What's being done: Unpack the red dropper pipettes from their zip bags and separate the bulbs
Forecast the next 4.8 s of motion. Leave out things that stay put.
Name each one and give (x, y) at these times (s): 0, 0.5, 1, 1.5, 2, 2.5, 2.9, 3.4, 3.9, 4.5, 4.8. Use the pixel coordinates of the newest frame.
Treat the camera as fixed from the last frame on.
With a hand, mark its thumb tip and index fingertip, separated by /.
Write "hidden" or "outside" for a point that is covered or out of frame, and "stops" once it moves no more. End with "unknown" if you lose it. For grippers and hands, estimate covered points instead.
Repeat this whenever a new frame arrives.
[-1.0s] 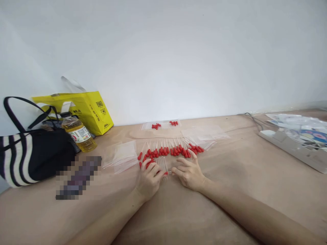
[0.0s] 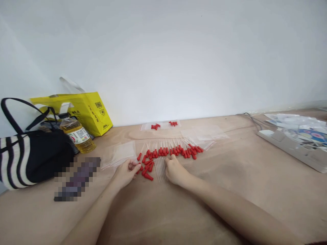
clear dropper pipette: hidden hidden hidden (176, 146) (167, 152) (172, 170) (173, 171) (179, 169) (172, 158) (168, 166) (168, 167)
red rubber bulb: hidden hidden hidden hidden (164, 167) (166, 170) (166, 171) (151, 165) (135, 160) (145, 177) (147, 172)
left hand: (141, 165)/(137, 167) (142, 164)/(140, 168) (137, 160)/(135, 162) (151, 163)/(150, 165) (170, 161)/(172, 160) (167, 170)/(168, 168) (166, 171)/(168, 170) (156, 166)/(160, 166) (139, 161)/(140, 158) (147, 181)/(147, 178) (147, 174)/(148, 175)
right hand: (171, 168)/(166, 167) (174, 161)/(170, 162) (173, 154)/(174, 152) (174, 149)/(174, 151) (173, 169)/(171, 161) (177, 169)/(169, 167) (174, 171)/(170, 170) (178, 168)/(176, 169) (178, 165)/(170, 161) (169, 164)/(166, 166) (170, 163)/(167, 166)

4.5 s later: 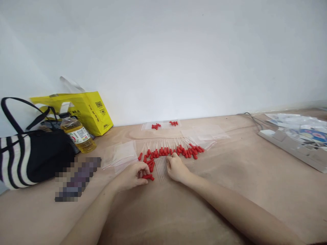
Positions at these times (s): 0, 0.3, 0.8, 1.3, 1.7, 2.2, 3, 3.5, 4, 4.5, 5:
red rubber bulb: (146, 177) (148, 172) (143, 167) (147, 184) (141, 170) (146, 173) hidden hidden hidden hidden hidden
clear dropper pipette: hidden hidden hidden hidden hidden hidden (187, 147) (170, 155) (175, 167) stops
red rubber bulb: hidden hidden hidden hidden hidden hidden (191, 150) (173, 167) (168, 168) stops
left hand: (148, 181)/(148, 178) (148, 174)/(149, 175) (146, 169)/(146, 169) (148, 186)/(149, 185) (141, 172)/(143, 172) (149, 174)/(147, 176) (155, 177)/(147, 175) (174, 161)/(174, 165) (168, 169)/(169, 169) (166, 169)/(170, 169) (162, 168)/(168, 170)
right hand: (170, 164)/(167, 166) (171, 163)/(168, 166) (183, 148)/(184, 146) (181, 150)/(184, 148) (184, 150)/(184, 148) (184, 150)/(184, 149) (187, 152)/(185, 149) (175, 169)/(176, 155) (177, 167)/(171, 165) (177, 169)/(174, 169) (176, 169)/(173, 169)

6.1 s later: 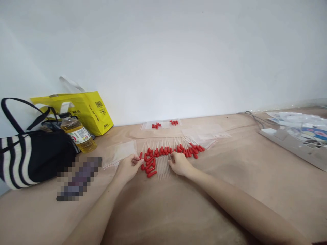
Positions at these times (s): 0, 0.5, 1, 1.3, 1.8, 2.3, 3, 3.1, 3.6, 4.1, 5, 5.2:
clear dropper pipette: hidden hidden (178, 143) (175, 141) (176, 151) (176, 163) (175, 165) (188, 157) (178, 162) (174, 161) (173, 166) hidden
red rubber bulb: hidden hidden (180, 147) (177, 146) (165, 160) (169, 165) (168, 166) (150, 158) (135, 164) hidden hidden hidden
left hand: (143, 160)/(140, 163) (143, 157)/(141, 161) (158, 165)/(157, 169) (166, 161)/(167, 164) (171, 161)/(172, 160) (170, 165)/(170, 164) (161, 164)/(165, 166) (149, 162)/(152, 164) (141, 164)/(140, 163) (156, 179)/(158, 178) (153, 175)/(149, 180) (151, 172)/(149, 178)
right hand: (169, 161)/(169, 159) (174, 154)/(174, 152) (179, 150)/(182, 151) (179, 149)/(180, 150) (178, 162)/(176, 157) (178, 163)/(173, 164) (180, 165)/(174, 165) (186, 158)/(181, 158) (178, 163)/(176, 163) (174, 161)/(174, 162) (174, 162)/(171, 160) (180, 156)/(177, 155)

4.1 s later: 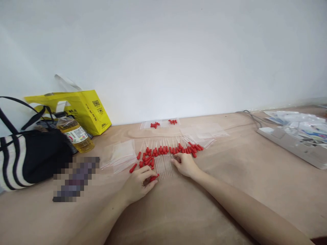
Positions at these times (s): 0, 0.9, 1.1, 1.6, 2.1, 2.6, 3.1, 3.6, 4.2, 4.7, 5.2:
clear dropper pipette: hidden hidden hidden (179, 142) (169, 150) (170, 156) (173, 166) (174, 169) (177, 166) (178, 159) (173, 164)
red rubber bulb: hidden hidden (181, 146) (182, 145) (172, 153) (161, 162) (168, 166) (168, 169) (162, 166) (135, 158) (134, 162)
left hand: (154, 179)/(157, 178) (151, 174)/(148, 179) (149, 172)/(147, 178) (153, 170)/(151, 170) (168, 157)/(170, 162) (164, 163)/(164, 161) (166, 168)/(169, 163) (164, 169)/(168, 170) (159, 166)/(162, 168) (140, 157)/(142, 156) (143, 163)/(140, 160)
right hand: (173, 160)/(173, 162) (173, 162)/(169, 159) (179, 155)/(176, 155) (179, 145)/(183, 147) (176, 154)/(176, 158) (177, 163)/(171, 156) (175, 166)/(169, 165) (176, 168)/(171, 169) (180, 164)/(176, 166) (180, 162)/(175, 162) (177, 163)/(171, 160)

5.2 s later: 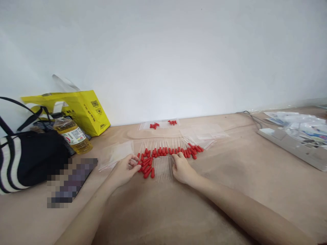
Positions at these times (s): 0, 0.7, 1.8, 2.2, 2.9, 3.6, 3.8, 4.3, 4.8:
clear dropper pipette: hidden (190, 146) (173, 152) (169, 158) (172, 164) (173, 165) (176, 157) (174, 162) (173, 165)
red rubber bulb: hidden (194, 151) (171, 159) (161, 162) (167, 165) (165, 165) (155, 159) (135, 164) (134, 168)
left hand: (142, 165)/(139, 162) (178, 169)/(182, 169) (171, 151)/(176, 155) (163, 163)/(164, 162) (162, 165)/(168, 164) (157, 166)/(166, 166) (154, 161)/(159, 159) (142, 166)/(142, 167) (139, 173)/(136, 172)
right hand: (177, 165)/(171, 161) (193, 152)/(191, 152) (171, 153)/(172, 159) (175, 161)/(170, 156) (175, 164)/(170, 164) (175, 165)/(172, 165) (179, 158)/(177, 157) (174, 162)/(173, 161) (172, 159)/(173, 157)

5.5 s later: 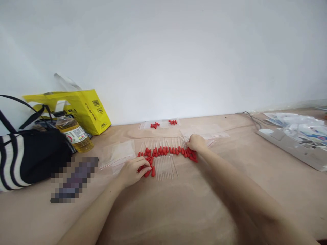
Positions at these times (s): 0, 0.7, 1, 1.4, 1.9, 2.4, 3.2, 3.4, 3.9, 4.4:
clear dropper pipette: (186, 141) (177, 157) (173, 158) (175, 166) (175, 168) (176, 167) (176, 162) (174, 163) (176, 166) (176, 166)
red rubber bulb: (190, 146) (170, 163) (165, 160) (170, 167) (170, 168) (170, 167) (138, 156) (134, 159) (131, 159) (135, 158)
left hand: (149, 167)/(149, 170) (174, 167)/(175, 162) (166, 161)/(167, 160) (168, 166)/(171, 166) (165, 168)/(171, 169) (164, 167)/(171, 168) (144, 157)/(142, 157) (140, 159)/(137, 161) (138, 156)/(135, 161) (142, 155)/(141, 158)
right hand: (187, 142)/(189, 143) (173, 160)/(176, 159) (180, 157)/(180, 148) (177, 166)/(172, 166) (177, 167)/(173, 168) (176, 168)/(172, 167) (176, 161)/(175, 157) (174, 159)/(174, 157) (185, 147)/(186, 145) unknown

